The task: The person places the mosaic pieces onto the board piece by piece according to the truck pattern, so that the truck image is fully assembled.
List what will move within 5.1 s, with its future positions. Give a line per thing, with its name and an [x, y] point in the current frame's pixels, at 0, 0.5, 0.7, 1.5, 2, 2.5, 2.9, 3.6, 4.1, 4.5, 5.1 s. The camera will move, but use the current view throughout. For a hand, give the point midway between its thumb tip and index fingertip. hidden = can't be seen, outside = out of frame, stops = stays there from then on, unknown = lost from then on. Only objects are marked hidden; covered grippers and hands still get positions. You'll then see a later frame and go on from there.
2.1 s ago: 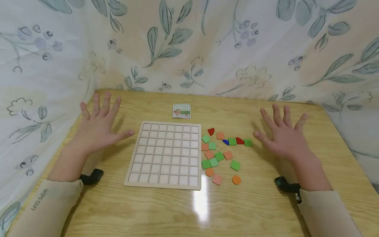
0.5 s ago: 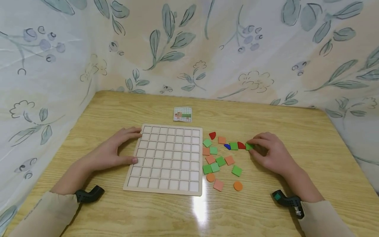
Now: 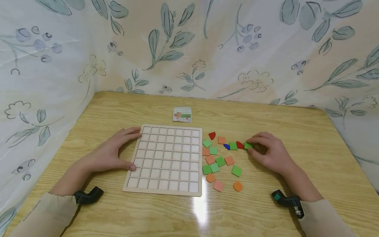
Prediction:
green square tile: [248, 146] [240, 146] [236, 144] [213, 149] [202, 153] [195, 156] stops
right hand: [250, 148] [241, 147] [238, 145] [216, 152] [203, 155] [197, 158] [196, 158] [199, 159] [201, 168] [206, 173] [208, 167]

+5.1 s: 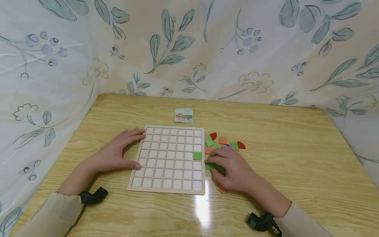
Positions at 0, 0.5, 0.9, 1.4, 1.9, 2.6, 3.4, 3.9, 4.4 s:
green square tile: [210, 166] [209, 164] [209, 165] [209, 164] [201, 164] [197, 166] stops
right hand: [210, 167] [211, 165] [211, 166] [210, 165] [203, 166] [199, 167] [202, 166] [218, 167] [220, 170]

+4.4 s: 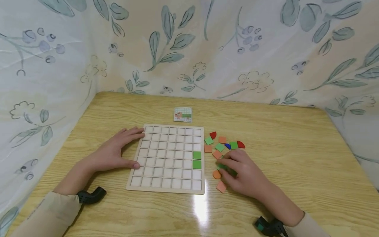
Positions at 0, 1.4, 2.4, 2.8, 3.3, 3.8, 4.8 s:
light green square tile: [221, 167] [225, 168] [208, 163] [197, 162] [188, 162] stops
right hand: [219, 169] [225, 170] [208, 164] [197, 163] [188, 164] [188, 165] [191, 162]

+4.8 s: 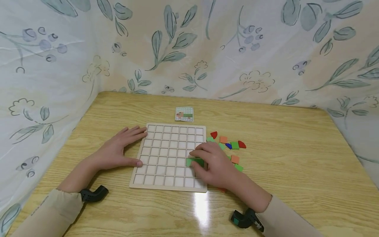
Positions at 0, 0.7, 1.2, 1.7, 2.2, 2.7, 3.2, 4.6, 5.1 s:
green square tile: [226, 159] [226, 159] [226, 159] [226, 159] [227, 158] [227, 159] [222, 156] [194, 152] [191, 153]
right hand: [192, 160] [204, 157] [218, 158] [221, 158] [225, 158] [226, 160] [221, 158] [195, 153] [190, 153]

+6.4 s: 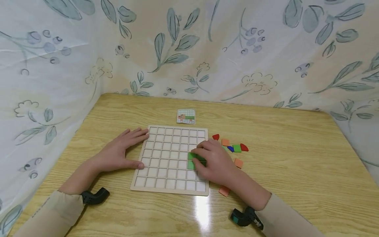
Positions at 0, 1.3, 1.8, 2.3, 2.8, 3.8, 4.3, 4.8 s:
green square tile: hidden [237, 170] [233, 169] [233, 169] [234, 168] [225, 164] [214, 161] [204, 159]
right hand: [193, 158] [228, 166] [237, 172] [235, 173] [235, 171] [227, 166] [217, 163] [206, 161]

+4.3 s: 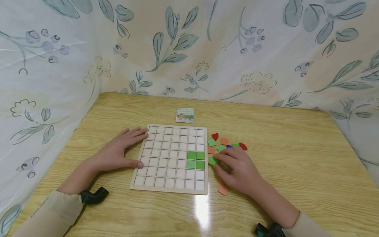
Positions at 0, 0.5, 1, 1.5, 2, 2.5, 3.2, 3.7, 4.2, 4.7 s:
green square tile: [213, 161] [203, 159] [190, 160] [183, 162] stops
right hand: [215, 163] [205, 161] [191, 162] [184, 163] [183, 165] [182, 166] [196, 157] [207, 152] [220, 151] [227, 155]

